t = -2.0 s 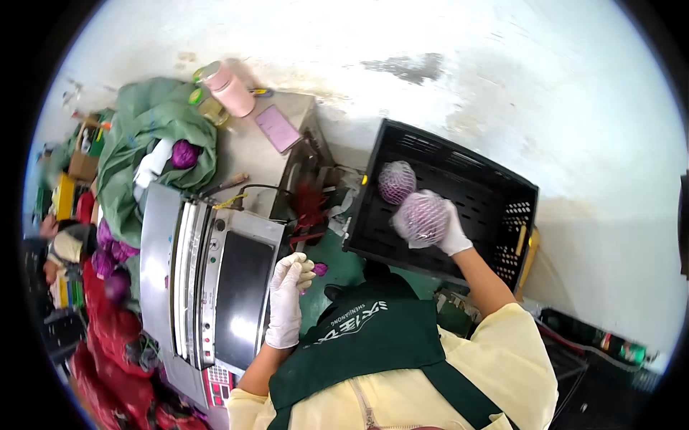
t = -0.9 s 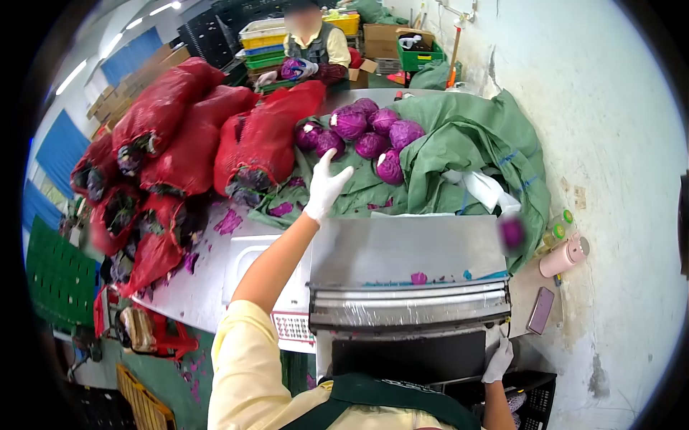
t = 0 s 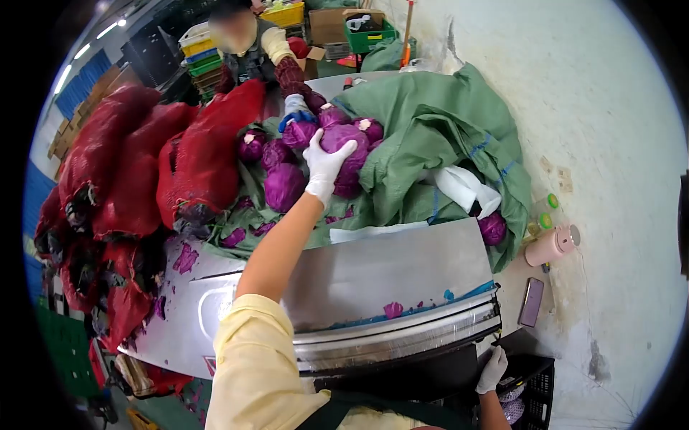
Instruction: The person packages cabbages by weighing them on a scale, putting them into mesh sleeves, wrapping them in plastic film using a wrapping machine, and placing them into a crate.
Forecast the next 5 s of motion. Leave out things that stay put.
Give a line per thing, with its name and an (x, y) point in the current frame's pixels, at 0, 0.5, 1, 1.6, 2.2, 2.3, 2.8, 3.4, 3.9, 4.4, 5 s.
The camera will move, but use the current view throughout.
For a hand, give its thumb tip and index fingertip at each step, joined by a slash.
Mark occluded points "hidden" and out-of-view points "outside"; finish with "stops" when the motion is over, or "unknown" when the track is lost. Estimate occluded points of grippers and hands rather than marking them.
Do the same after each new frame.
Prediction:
red cabbage: (344, 145) (215, 295) (221, 319) (228, 305) (228, 305) (228, 305) (228, 305) (228, 305) (232, 333) (267, 429) outside
white foam mesh sleeve: hidden hidden (449, 198) (390, 364) (438, 393) (458, 399) outside (291, 412) (224, 323) outside outside
left hand: (353, 145)/(320, 131) (213, 296)/(190, 284) (208, 328)/(180, 317) (373, 349)/(369, 344) (424, 394)/(418, 378) (436, 406)/(420, 383) (427, 410)/(425, 397) outside/(277, 419) (209, 344)/(208, 337) (230, 402)/(259, 400) outside
right hand: (498, 348)/(488, 351) (503, 242)/(503, 231) (473, 195)/(463, 183) (393, 367)/(390, 345) (464, 371)/(450, 361) (472, 377)/(461, 367) (469, 402)/(454, 396) (281, 409)/(285, 401) (223, 308)/(227, 308) outside outside

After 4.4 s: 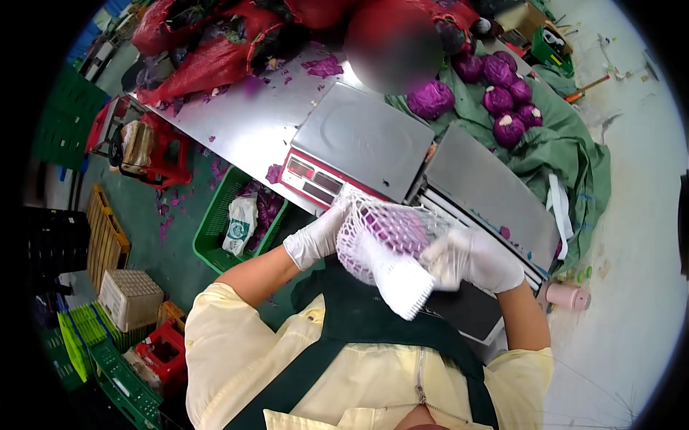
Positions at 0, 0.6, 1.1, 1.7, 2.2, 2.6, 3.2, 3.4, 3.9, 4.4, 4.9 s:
red cabbage: (382, 239) (500, 337) (554, 210) (538, 202) (538, 202) (538, 200) (477, 294) (475, 301) (434, 311) (451, 341) (487, 370)
white foam mesh sleeve: (390, 249) (495, 336) (552, 215) (537, 207) (537, 207) (538, 201) (476, 295) (474, 301) (434, 311) (452, 340) (488, 370)
clear plastic film sheet: hidden hidden hidden hidden (530, 251) (565, 205) (495, 278) (496, 296) (451, 313) (493, 352) (507, 392)
left hand: (352, 184)/(385, 204) (517, 289)/(532, 284) (569, 187)/(567, 188) (517, 185)/(530, 169) (495, 224)/(500, 224) (545, 222)/(573, 176) (510, 274)/(503, 293) (463, 304)/(457, 299) (428, 302)/(424, 304) (541, 349)/(538, 332) (533, 365)/(535, 359)
right hand: (453, 238)/(428, 255) (533, 307)/(512, 303) (580, 200)/(570, 190) (573, 240)/(579, 226) (551, 278)/(552, 277) (580, 211)/(589, 193) (515, 315)/(500, 301) (515, 333)/(503, 325) (466, 325)/(464, 324) (481, 321)/(482, 313) (524, 396)/(528, 381)

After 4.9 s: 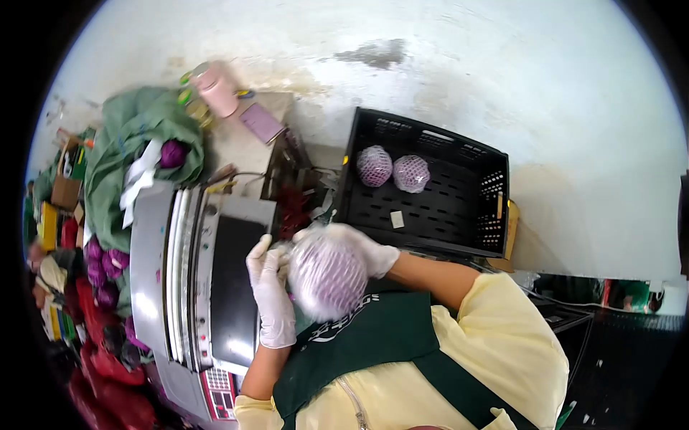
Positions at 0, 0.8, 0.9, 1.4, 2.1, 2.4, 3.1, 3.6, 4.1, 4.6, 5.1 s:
red cabbage: (327, 274) (441, 175) (441, 175) hidden hidden hidden hidden hidden hidden hidden hidden
large red cabbage: (149, 363) (149, 363) (149, 363) (149, 363) (155, 374) (166, 413) (212, 415) (212, 415) (212, 415) (212, 415) outside
white foam mesh sleeve: (327, 274) (440, 175) (441, 176) hidden hidden hidden hidden hidden hidden hidden hidden
white foam mesh sleeve: (146, 225) (146, 225) (146, 225) (146, 225) (146, 225) (139, 232) (170, 314) (267, 335) (240, 364) (211, 400) (240, 426)
clear plastic film sheet: (327, 274) (443, 170) (442, 171) hidden hidden hidden hidden hidden hidden hidden hidden
left hand: (271, 252)/(269, 239) (336, 207)/(341, 208) (311, 231)/(318, 228) (181, 411)/(173, 407) (148, 387)/(152, 380) (163, 414)/(153, 420) (174, 411)/(164, 411) (208, 396)/(205, 392) (232, 429)/(231, 416) outside outside
right hand: (325, 236)/(299, 241) (461, 161)/(451, 173) (466, 166)/(459, 181) (368, 178)/(357, 184) (250, 191)/(249, 181) (127, 253)/(123, 250) (155, 331)/(159, 333) (210, 393)/(202, 388) (196, 401)/(198, 403) (193, 399)/(201, 394) outside

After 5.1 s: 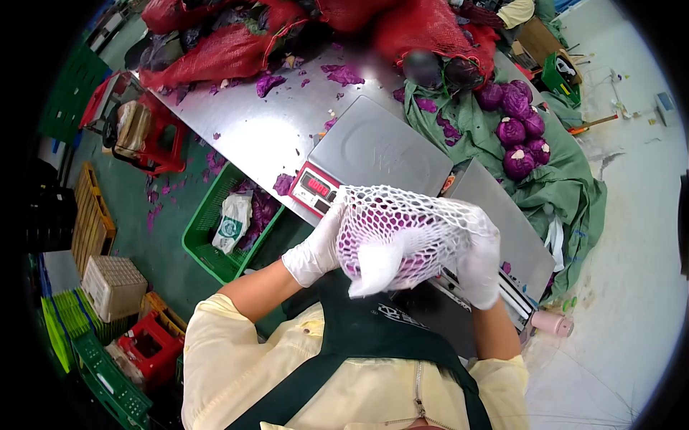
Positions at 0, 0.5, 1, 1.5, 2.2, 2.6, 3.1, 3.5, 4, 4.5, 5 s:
large red cabbage: (385, 245) (398, 316) (442, 349) (540, 339) (548, 245) (545, 243) (545, 243) (545, 243) (515, 319) (496, 332) (438, 337)
white foam mesh sleeve: (396, 239) (401, 321) (433, 338) (529, 326) (545, 244) (545, 243) (545, 243) (545, 243) (515, 319) (496, 332) (438, 337)
clear plastic film sheet: hidden hidden hidden hidden hidden hidden (516, 280) (560, 242) (515, 306) (491, 323) (437, 336)
left hand: (346, 186)/(385, 200) (404, 252)/(426, 273) (451, 304)/(470, 323) (561, 312)/(561, 313) (567, 234)/(568, 219) (544, 243)/(559, 234) (520, 269)/(519, 269) (546, 269)/(588, 237) (543, 292)/(523, 316) (493, 337)/(484, 335) (436, 341)/(433, 341)
right hand: (464, 215)/(446, 202) (458, 364)/(431, 363) (478, 312)/(468, 309) (591, 340)/(587, 322) (580, 241)/(572, 230) (572, 269)/(580, 259) (551, 306)/(552, 305) (596, 260)/(605, 250) (560, 336)/(537, 313) (518, 362)/(508, 348) (458, 351)/(457, 346)

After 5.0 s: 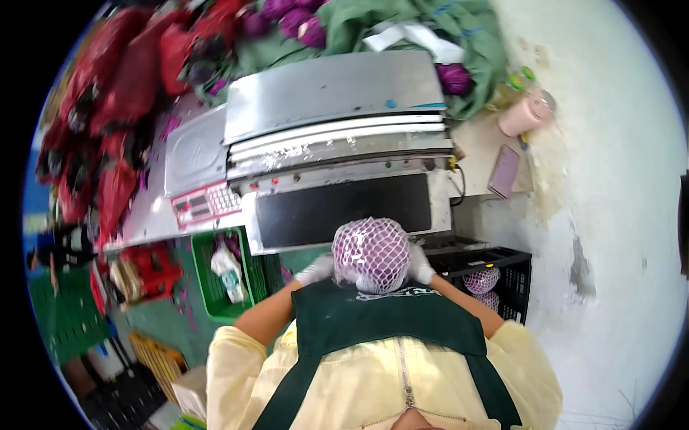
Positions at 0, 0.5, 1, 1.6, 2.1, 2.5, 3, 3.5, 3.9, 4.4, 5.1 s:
red cabbage: hidden (463, 313) (463, 313) (463, 313) (468, 309) (498, 343) (492, 351) hidden hidden hidden hidden
large red cabbage: (371, 254) (364, 279) (479, 309) (510, 315) (499, 322) (499, 322) (499, 322) (499, 322) (499, 322) (499, 322) hidden
red cabbage: (312, 32) (312, 32) (312, 32) (312, 32) (312, 32) (312, 32) (312, 32) (312, 32) (312, 32) (316, 28) (193, 89)
white foam mesh sleeve: hidden (463, 313) (463, 313) (463, 313) (468, 309) (498, 343) (492, 351) hidden hidden hidden hidden
white foam mesh sleeve: (371, 254) (364, 279) (479, 309) (510, 315) (499, 322) (499, 322) (499, 322) (499, 322) (499, 322) (499, 322) hidden
clear plastic film sheet: hidden (463, 313) (463, 313) (463, 313) (468, 309) (498, 343) (492, 351) hidden hidden hidden hidden
clear plastic film sheet: (371, 254) (363, 279) (479, 308) (510, 315) (499, 322) (499, 322) (499, 322) (499, 322) (499, 322) hidden hidden
left hand: (344, 262)/(345, 264) (398, 238)/(409, 230) (509, 275)/(511, 268) (515, 293)/(505, 289) (522, 298)/(512, 293) (516, 292)/(510, 291) (477, 284)/(474, 281) (300, 138)/(303, 118) (289, 37)/(287, 11) (322, 36)/(317, 12) (203, 88)/(173, 73)
right hand: (395, 254)/(394, 248) (381, 242)/(367, 236) (499, 318)/(503, 307) (514, 336)/(510, 330) (493, 331)/(481, 321) (521, 341)/(525, 345) (506, 337)/(501, 330) (465, 212)/(461, 204) (453, 193)/(443, 195) (454, 186)/(444, 186) (470, 162)/(471, 157)

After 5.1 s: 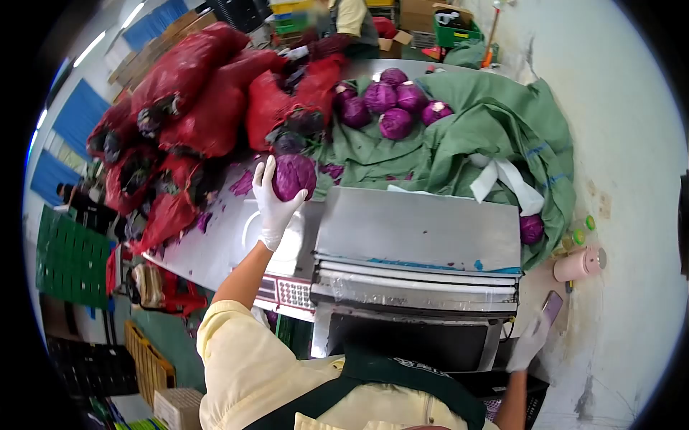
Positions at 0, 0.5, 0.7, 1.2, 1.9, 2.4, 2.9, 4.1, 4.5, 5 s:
red cabbage: (293, 177) (267, 266) (265, 269) (269, 265) (269, 265) (269, 265) (269, 265) (243, 337) (276, 369) (418, 354)
white foam mesh sleeve: (486, 180) (486, 180) (488, 196) (479, 192) (432, 378) (438, 374) (358, 334) (270, 338) (298, 362) (420, 327)
left hand: (308, 188)/(278, 157) (278, 301)/(252, 279) (272, 300)/(244, 276) (268, 300)/(243, 277) (367, 392)/(367, 374) (349, 387)/(349, 382) (270, 362)/(275, 339) (222, 300)/(242, 305) (225, 336)/(244, 336) (363, 348)/(371, 326)
right hand: (527, 324)/(529, 317) (483, 233)/(485, 222) (496, 225)/(495, 219) (475, 204)/(468, 195) (376, 398)/(375, 390) (353, 403)/(343, 384) (284, 312)/(285, 313) (225, 332)/(232, 337) (285, 334)/(284, 335) (450, 328)/(421, 321)

